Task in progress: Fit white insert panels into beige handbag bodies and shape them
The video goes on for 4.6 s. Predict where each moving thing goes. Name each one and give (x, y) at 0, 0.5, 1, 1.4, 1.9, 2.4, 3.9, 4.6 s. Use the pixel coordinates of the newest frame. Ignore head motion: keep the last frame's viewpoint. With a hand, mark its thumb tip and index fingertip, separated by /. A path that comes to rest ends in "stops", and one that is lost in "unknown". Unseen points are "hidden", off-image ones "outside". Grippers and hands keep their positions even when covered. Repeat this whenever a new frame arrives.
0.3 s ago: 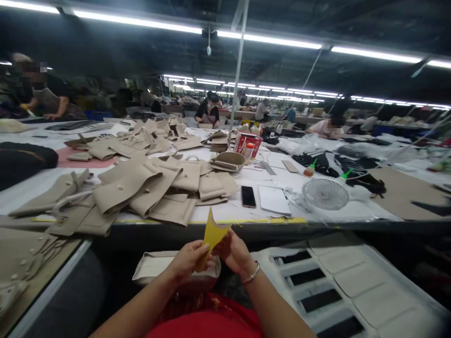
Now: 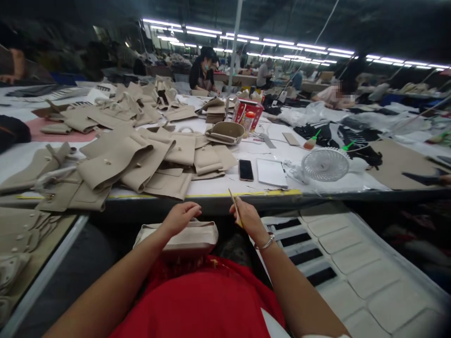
beige handbag body with white insert: (178, 238) (180, 233) (182, 236) (184, 240) (180, 240) (176, 240) (167, 240) (169, 241)
yellow plastic forked tool: (237, 212) (224, 232) (226, 236) (225, 238) (227, 224) (229, 212) (217, 241) (241, 211)
left hand: (206, 212)/(206, 214) (212, 204)/(213, 212) (209, 216)/(203, 224) (206, 220)/(198, 230) unknown
right hand: (235, 201)/(227, 215) (215, 214)/(220, 220) (211, 216)/(217, 221) (206, 216)/(213, 221) unknown

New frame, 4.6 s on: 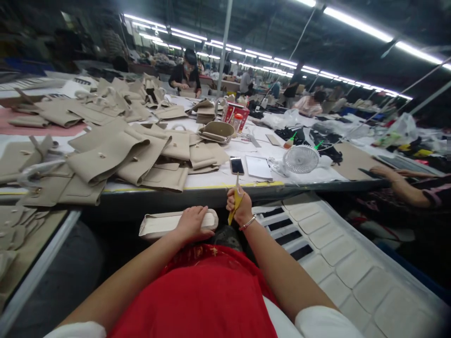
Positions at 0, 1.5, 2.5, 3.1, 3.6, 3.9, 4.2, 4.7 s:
beige handbag body with white insert: (176, 224) (178, 221) (175, 223) (177, 222) (178, 219) (179, 223) (183, 222) (185, 221)
yellow plastic forked tool: (235, 201) (232, 204) hidden hidden (192, 200) (168, 207) (164, 199) (163, 196)
left hand: (211, 234)/(208, 208) (210, 232)/(211, 207) (211, 232)/(210, 211) (210, 230)/(210, 209) (155, 208)/(157, 200) (134, 212)/(152, 210) (127, 216)/(151, 212) (142, 215)/(150, 217)

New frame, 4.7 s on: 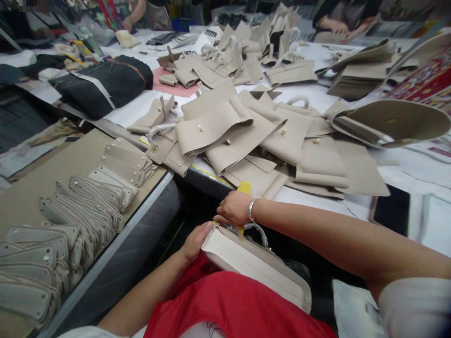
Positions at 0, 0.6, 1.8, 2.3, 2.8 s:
beige handbag body with white insert: (254, 268) (257, 271) (236, 268) (232, 262) (225, 277)
yellow plastic forked tool: (240, 214) (246, 233) (280, 284) (264, 302) (243, 327)
left hand: (210, 224)/(217, 224) (216, 223)/(224, 227) (217, 238)/(225, 231) (210, 241)/(222, 231) (215, 238)/(225, 230)
right hand: (214, 219)/(224, 218) (220, 223)/(230, 228) (276, 263)/(277, 272) unknown

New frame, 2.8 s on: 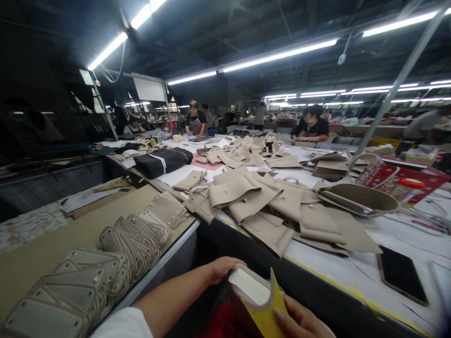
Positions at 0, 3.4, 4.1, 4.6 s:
beige handbag body with white insert: (252, 293) (247, 279) (247, 283) (280, 311)
yellow plastic forked tool: (271, 310) hidden hidden (259, 334)
left hand: (240, 268)/(247, 264) (232, 271)/(239, 261) (234, 275)/(241, 264) (237, 270)/(241, 264)

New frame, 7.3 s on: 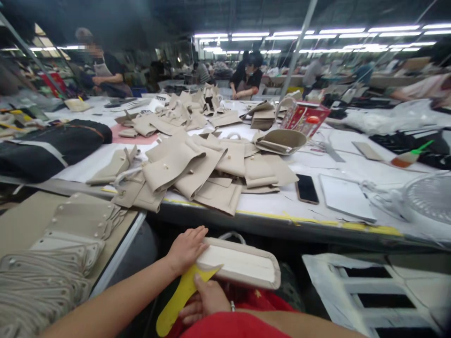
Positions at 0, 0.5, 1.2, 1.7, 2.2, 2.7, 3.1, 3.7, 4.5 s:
beige handbag body with white insert: (236, 263) (252, 281) (233, 292) (224, 273) (226, 268) (232, 268) (235, 279) (244, 293) (224, 283)
yellow plastic forked tool: hidden (196, 278) (270, 212) stops
left hand: (207, 243)/(207, 230) (208, 234)/(207, 227) (196, 250)/(199, 238) (192, 272)/(201, 233) (192, 264)/(198, 236) (195, 263)/(200, 236) (197, 265)/(201, 244) (195, 279)/(207, 242) (193, 272)/(207, 235)

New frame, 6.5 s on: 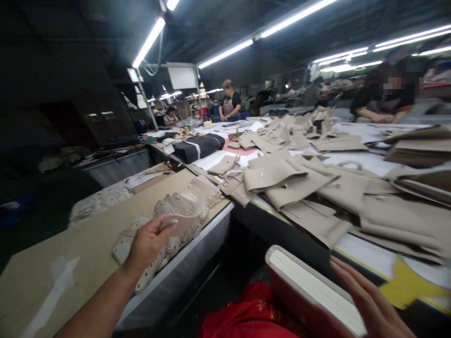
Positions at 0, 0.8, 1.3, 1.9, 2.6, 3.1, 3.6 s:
beige handbag body with white insert: (314, 293) (314, 293) (314, 293) (375, 318) (384, 323) (346, 289) (346, 289)
beige base panel with metal studs: (173, 228) (348, 296) (363, 290) (318, 276) (357, 285) (378, 300) (393, 307)
left hand: (171, 222)/(172, 216) (289, 261)/(280, 251) (292, 252)/(285, 242) (274, 248)/(270, 235) (295, 246)/(289, 231) (304, 256)/(292, 242) (312, 255)/(296, 241)
right hand: (324, 303)/(332, 264) outside (418, 326)/outside outside outside/(406, 314) outside/(378, 336) outside

